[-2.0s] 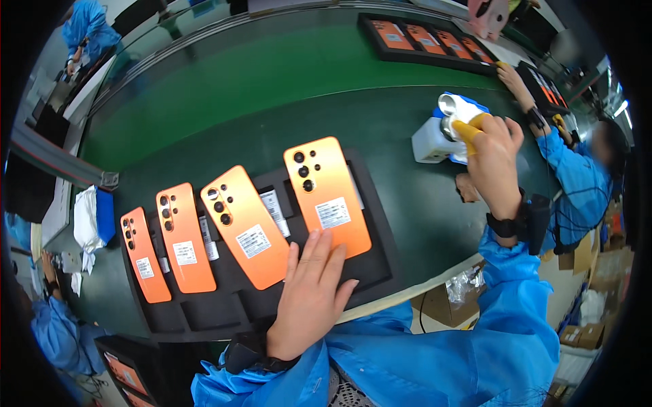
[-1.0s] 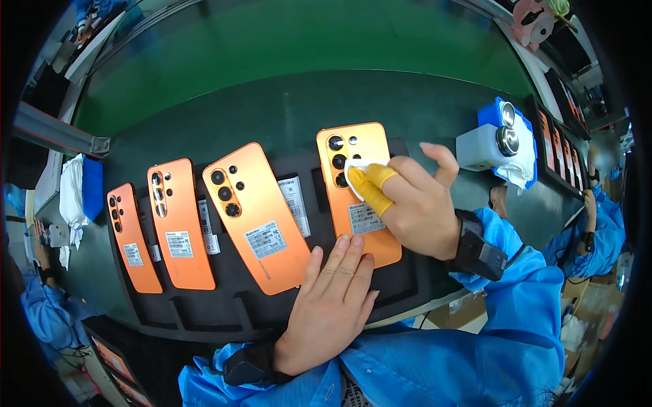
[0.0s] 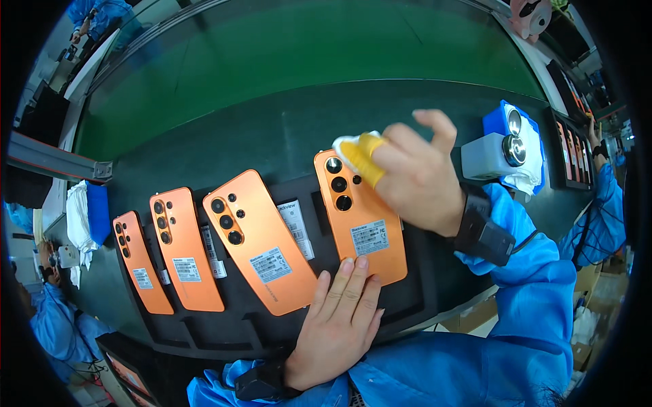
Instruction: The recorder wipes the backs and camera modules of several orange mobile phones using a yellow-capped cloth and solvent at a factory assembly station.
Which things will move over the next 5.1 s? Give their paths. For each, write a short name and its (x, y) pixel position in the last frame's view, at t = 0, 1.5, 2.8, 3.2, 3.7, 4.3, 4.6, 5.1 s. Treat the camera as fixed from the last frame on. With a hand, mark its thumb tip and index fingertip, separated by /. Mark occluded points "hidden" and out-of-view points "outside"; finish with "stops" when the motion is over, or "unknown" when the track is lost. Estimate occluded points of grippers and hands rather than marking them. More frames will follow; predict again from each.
small white wiping cloth: (345, 148) (369, 179) (519, 134) (521, 141) (259, 221) (236, 214) (246, 217) (251, 219)
left hand: (376, 314)/(375, 279) (375, 314)/(375, 280) (368, 308)/(371, 275) (339, 308)/(328, 271) (303, 314)/(300, 283) (309, 316)/(295, 285) stops
right hand: (368, 178)/(358, 170) (388, 209)/(386, 204) (525, 170)/(519, 150) (541, 170)/(536, 149) (297, 231)/(282, 217) (265, 220)/(262, 218) (273, 224)/(273, 223) (280, 228)/(278, 228)

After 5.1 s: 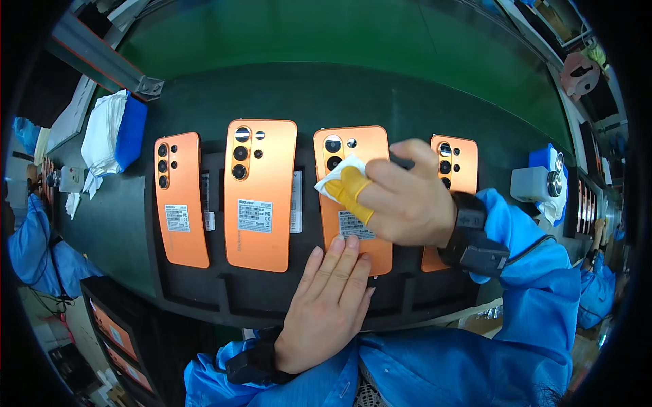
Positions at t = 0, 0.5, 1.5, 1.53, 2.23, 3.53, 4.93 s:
small white wiping cloth: (337, 178) (331, 120) (324, 166) (326, 167) (332, 179) (363, 170) (247, 172)
orange phone: (354, 201) (346, 202) (349, 200) (350, 200) (350, 201) (350, 200) (326, 207)
left hand: (363, 293)/(364, 257) (362, 292)/(358, 261) (360, 293)/(361, 258) (361, 293)/(362, 258) (361, 294)/(361, 260) (359, 293)/(360, 260) (294, 286)/(267, 240)
right hand: (368, 194)/(366, 194) (364, 142)/(367, 145) (357, 187)/(346, 175) (355, 194)/(343, 182) (363, 185)/(340, 178) (381, 202)/(386, 205) (276, 184)/(275, 182)

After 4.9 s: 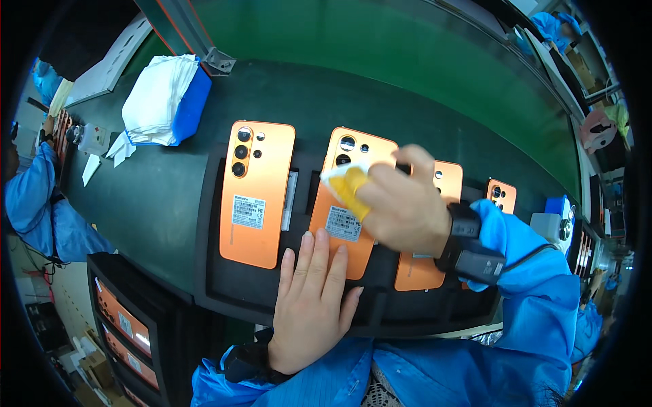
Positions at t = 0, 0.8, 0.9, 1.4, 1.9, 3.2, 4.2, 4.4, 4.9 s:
small white wiping cloth: (337, 177) (349, 127) (339, 144) (362, 170) (361, 164) (381, 144) (242, 173) (252, 150) (243, 159)
orange phone: (351, 205) (349, 204) (354, 202) (352, 203) (349, 203) (348, 203) (339, 214) stops
right hand: (365, 195)/(364, 193) (372, 154)/(371, 144) (367, 168)/(364, 161) (384, 190)/(379, 182) (393, 173)/(374, 166) (392, 179)/(396, 181) (274, 181)/(276, 182) (281, 161)/(270, 155) (268, 168)/(258, 162)

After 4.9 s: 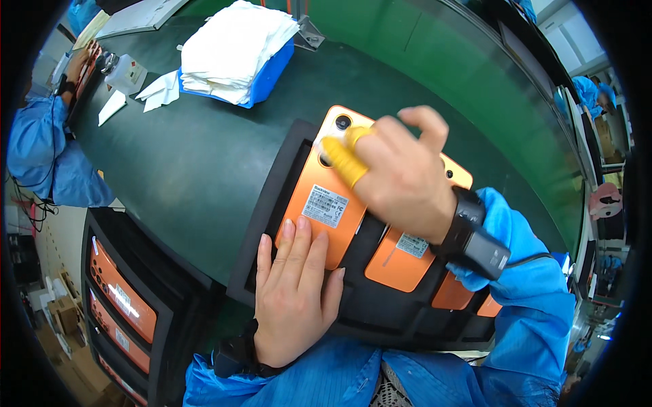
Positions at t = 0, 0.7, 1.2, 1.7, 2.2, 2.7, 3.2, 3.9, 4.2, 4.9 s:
small white wiping cloth: (327, 146) (340, 124) (317, 157) (309, 142) (370, 94) (338, 136) (346, 142) (367, 154) (373, 100) (346, 202)
orange phone: (331, 188) (335, 188) (330, 184) (326, 184) (328, 182) (342, 183) (350, 184) stops
left hand: (336, 272)/(320, 233) (331, 269)/(320, 234) (328, 263)/(317, 228) (329, 261)/(317, 224) (336, 276)/(320, 233) (338, 282)/(328, 236) (336, 282)/(329, 239) stops
right hand: (353, 163)/(344, 154) (367, 160)/(369, 163) (348, 177)/(350, 183) (336, 171)/(338, 175) (387, 113)/(381, 105) (367, 176)/(368, 175) (374, 184)/(377, 186) (388, 181)/(379, 169) (396, 135)/(395, 139) (368, 240)/(370, 229)

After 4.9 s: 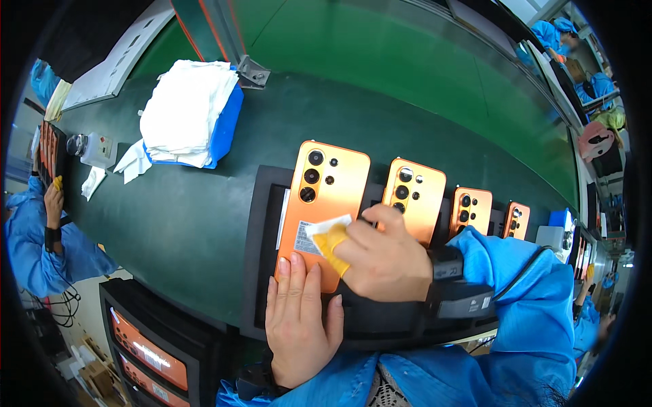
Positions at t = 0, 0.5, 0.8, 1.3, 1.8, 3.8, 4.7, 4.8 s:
small white wiping cloth: (324, 230) (303, 141) (351, 145) (327, 258) (285, 240) (417, 280) (467, 283) (465, 297)
left hand: (331, 300)/(313, 265) (330, 298)/(312, 265) (327, 298)/(309, 264) (319, 300)/(303, 270) (246, 328)/(238, 304) (244, 298)/(241, 280) (238, 284)/(235, 268) (238, 285)/(234, 268)
right hand: (353, 260)/(353, 250) (335, 155)/(335, 159) (370, 174)/(369, 171) (347, 284)/(341, 271) (306, 261)/(307, 255) (437, 299)/(431, 294) (476, 304)/(474, 298) (481, 306)/(477, 301)

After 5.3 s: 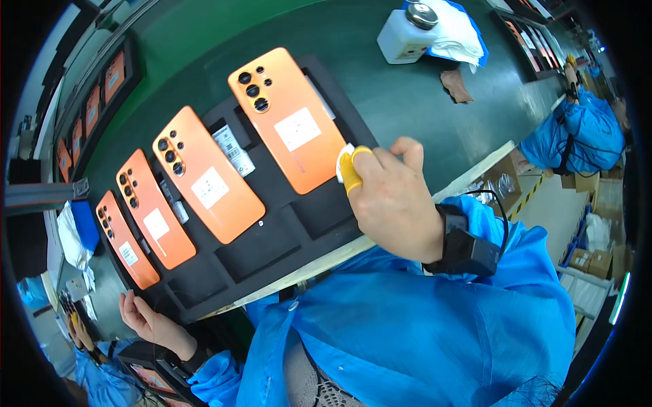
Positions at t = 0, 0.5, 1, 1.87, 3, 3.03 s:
small white wiping cloth: (344, 161) (400, 88) (404, 89) (404, 89) (279, 113) (279, 114)
black foam tray: (234, 210) (234, 210) (253, 223) (252, 226) (242, 229) (242, 229)
orange phone: (289, 120) (289, 120) (326, 144) (331, 150) (322, 149) (321, 150)
orange phone: (207, 176) (207, 176) (235, 197) (233, 200) (225, 197) (225, 197)
orange phone: (154, 211) (154, 211) (169, 231) (164, 230) stops
orange phone: (125, 241) (125, 241) (132, 263) (120, 254) (130, 251) (130, 251)
left hand: (133, 300)/(129, 292) (124, 298)/(122, 290) (135, 298)/(154, 296) unknown
right hand: (362, 192)/(361, 189) (417, 136)/(410, 101) (397, 192)/(403, 157) (399, 199)/(406, 162) (309, 142)/(292, 128) (308, 144)/(293, 131)

